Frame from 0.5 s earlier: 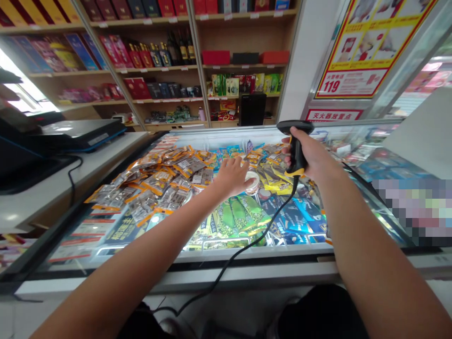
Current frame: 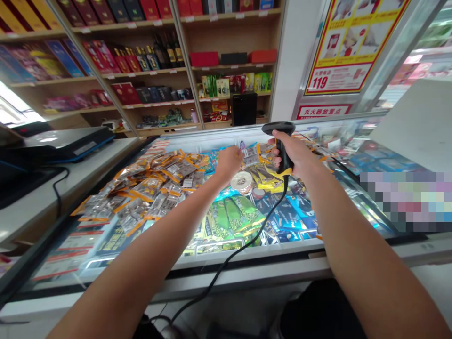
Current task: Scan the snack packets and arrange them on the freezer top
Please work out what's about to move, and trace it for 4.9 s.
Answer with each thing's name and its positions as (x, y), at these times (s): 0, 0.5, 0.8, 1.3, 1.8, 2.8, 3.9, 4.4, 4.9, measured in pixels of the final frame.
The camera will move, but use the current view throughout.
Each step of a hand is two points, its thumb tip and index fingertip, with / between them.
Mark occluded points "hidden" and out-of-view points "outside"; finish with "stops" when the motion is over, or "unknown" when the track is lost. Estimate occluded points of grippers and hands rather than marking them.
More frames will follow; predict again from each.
black and yellow barcode scanner: (282, 146) (276, 149) (262, 163) (255, 171) (255, 172) (267, 165) (267, 162) (279, 146) (278, 147)
orange-edged clear snack packet: (246, 156) (242, 179) (233, 181) (230, 181) (228, 181) (192, 180) (192, 180) hidden hidden
orange-edged clear snack packet: hidden hidden hidden hidden hidden (240, 182) (227, 178) (199, 168) (197, 175)
left hand: (239, 154)/(240, 154) (238, 196)/(241, 184) (251, 207)/(242, 182) (256, 206)/(242, 180) (257, 207)/(242, 181) (244, 200)/(244, 184) (253, 207)/(239, 183) (234, 180)/(219, 175) (273, 168)/(255, 158)
right hand: (271, 132)/(272, 142) (263, 137)/(266, 146) (247, 155)/(256, 164) (240, 165)/(251, 176) (240, 165)/(251, 176) (255, 165)/(259, 165) (255, 155)/(261, 165) (269, 136)/(269, 145) (266, 139)/(268, 146)

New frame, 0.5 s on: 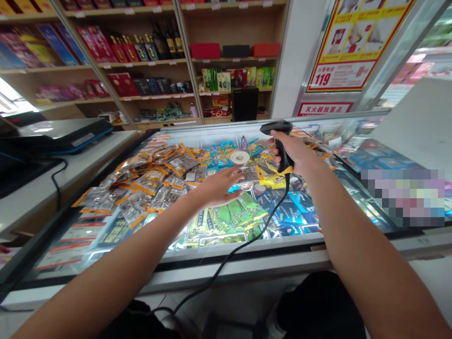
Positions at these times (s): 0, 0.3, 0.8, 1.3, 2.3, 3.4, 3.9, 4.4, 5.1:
black and yellow barcode scanner: (281, 145) (268, 158) (261, 166) (260, 167) (271, 161) (272, 158) (285, 142) (283, 143) (269, 164)
orange-edged clear snack packet: (246, 174) (237, 176) (234, 176) (233, 176) (196, 174) (196, 174) hidden hidden hidden
orange-edged clear snack packet: hidden hidden hidden hidden (244, 177) (232, 173) (203, 163) (201, 170) (201, 170)
orange-edged clear snack packet: hidden hidden hidden hidden hidden hidden hidden (262, 155) (236, 164)
left hand: (242, 191)/(245, 179) (255, 202)/(246, 177) (260, 201)/(246, 175) (261, 202)/(246, 176) (248, 195)/(247, 179) (257, 202)/(242, 178) (238, 175)/(222, 170) (276, 164)/(258, 154) (270, 191)/(248, 168)
right hand: (269, 133)/(271, 142) (253, 150)/(261, 160) (245, 160)/(256, 171) (245, 160)/(256, 171) (259, 161)/(262, 161) (260, 151)/(266, 161) (275, 132)/(274, 140) (272, 135)/(273, 141) (255, 157)/(263, 170)

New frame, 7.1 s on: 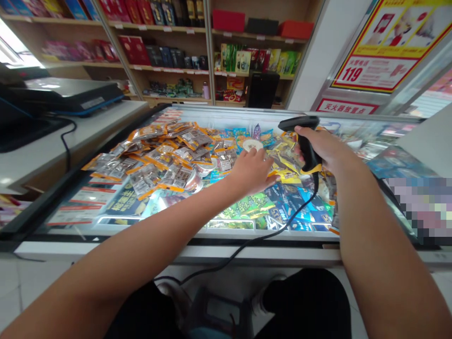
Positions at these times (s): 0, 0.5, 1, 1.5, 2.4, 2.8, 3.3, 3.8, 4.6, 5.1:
black and yellow barcode scanner: (304, 141) (304, 156) (298, 158) (298, 157) (380, 146) (433, 203) (447, 216) outside outside (425, 246)
orange-edged clear snack packet: (266, 162) (257, 158) (255, 154) (255, 153) (229, 145) (232, 146) hidden hidden hidden hidden
heap of orange-edged snack packets: (297, 149) (297, 149) (297, 149) (297, 149) (297, 149) (297, 149) (312, 155) (323, 160) (316, 166) (312, 169)
left hand: (280, 177)/(269, 164) (264, 180)/(263, 160) (267, 185)/(266, 159) (267, 186)/(265, 160) (259, 166)/(247, 152) (302, 126)/(288, 120) unknown
right hand: (294, 130)/(296, 142) (286, 147)/(296, 158) (280, 149)/(288, 161) (280, 148)/(288, 159) (379, 131)/(365, 143) outside/(412, 189) unknown

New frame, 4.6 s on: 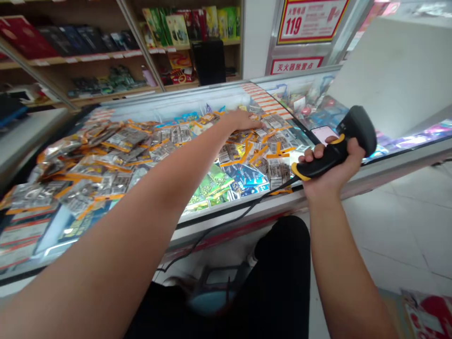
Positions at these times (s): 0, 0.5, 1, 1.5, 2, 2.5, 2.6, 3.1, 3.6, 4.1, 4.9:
black and yellow barcode scanner: (335, 153) (305, 179) (284, 162) (277, 153) (311, 142) (314, 143) (317, 143) (321, 147) (317, 150) (314, 155) (317, 97)
right hand: (358, 139)/(333, 145) (314, 168)/(297, 168) (287, 148)/(275, 154) (280, 137)/(270, 148) (325, 129)/(307, 133) (326, 132)/(315, 133) (329, 131)/(318, 133) (334, 136)/(322, 134) (328, 149)/(316, 142) (330, 149)/(328, 143) (334, 78)/(316, 83)

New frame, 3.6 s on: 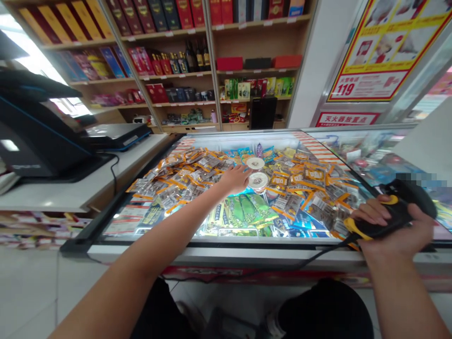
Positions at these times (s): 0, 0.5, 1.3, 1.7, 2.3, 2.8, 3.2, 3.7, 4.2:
black and yellow barcode scanner: (392, 213) (388, 216) (396, 170) (306, 149) (279, 180) (276, 189) (290, 167) (295, 163) (287, 172)
orange-edged clear snack packet: hidden hidden (277, 183) (269, 182) (242, 178) (241, 176) (214, 167) (205, 169) (205, 169)
orange-edged clear snack packet: (287, 204) (287, 204) (287, 204) (287, 204) (287, 204) (287, 204) (287, 204) (283, 202) (245, 176)
left hand: (250, 178)/(253, 170) (226, 188)/(233, 179) (230, 200)/(242, 186) (271, 189)/(275, 185) (247, 181)/(248, 174) (247, 184)/(245, 170) (234, 177)/(235, 171) (272, 207)/(280, 198) (258, 199)/(253, 176)
right hand: (407, 214)/(389, 204) (410, 216)/(406, 209) (415, 161)/(395, 160) (307, 135)/(299, 143) (267, 170)/(273, 177) (263, 181)/(274, 192) (283, 156)/(282, 163) (289, 153)/(286, 160) (277, 161)/(280, 170)

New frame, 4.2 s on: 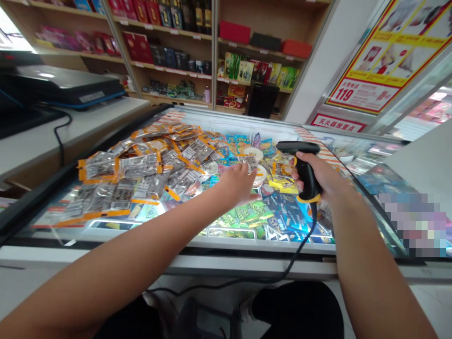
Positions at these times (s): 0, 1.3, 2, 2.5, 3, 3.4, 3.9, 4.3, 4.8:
black and yellow barcode scanner: (304, 169) (285, 179) (279, 178) (279, 177) (304, 159) (306, 158) (310, 156) (296, 170) (289, 180)
orange-edged clear snack packet: (247, 167) (252, 172) (252, 173) (254, 172) (215, 156) (210, 164) stops
orange-edged clear snack packet: hidden hidden hidden hidden hidden (277, 174) (256, 169) stops
left hand: (262, 196)/(257, 169) (274, 215)/(261, 176) (275, 214)/(262, 177) (280, 217)/(267, 176) (249, 181)/(232, 162) (279, 190)/(279, 176) (256, 162)/(257, 156) (251, 176)/(262, 169) (255, 168)/(254, 166)
right hand: (295, 155)/(296, 165) (272, 165)/(276, 175) (268, 164)/(272, 177) (265, 166)/(272, 177) (299, 146)/(296, 153) (301, 145)/(299, 152) (309, 142)/(302, 149) (285, 158)/(288, 165) (275, 169)/(282, 180)

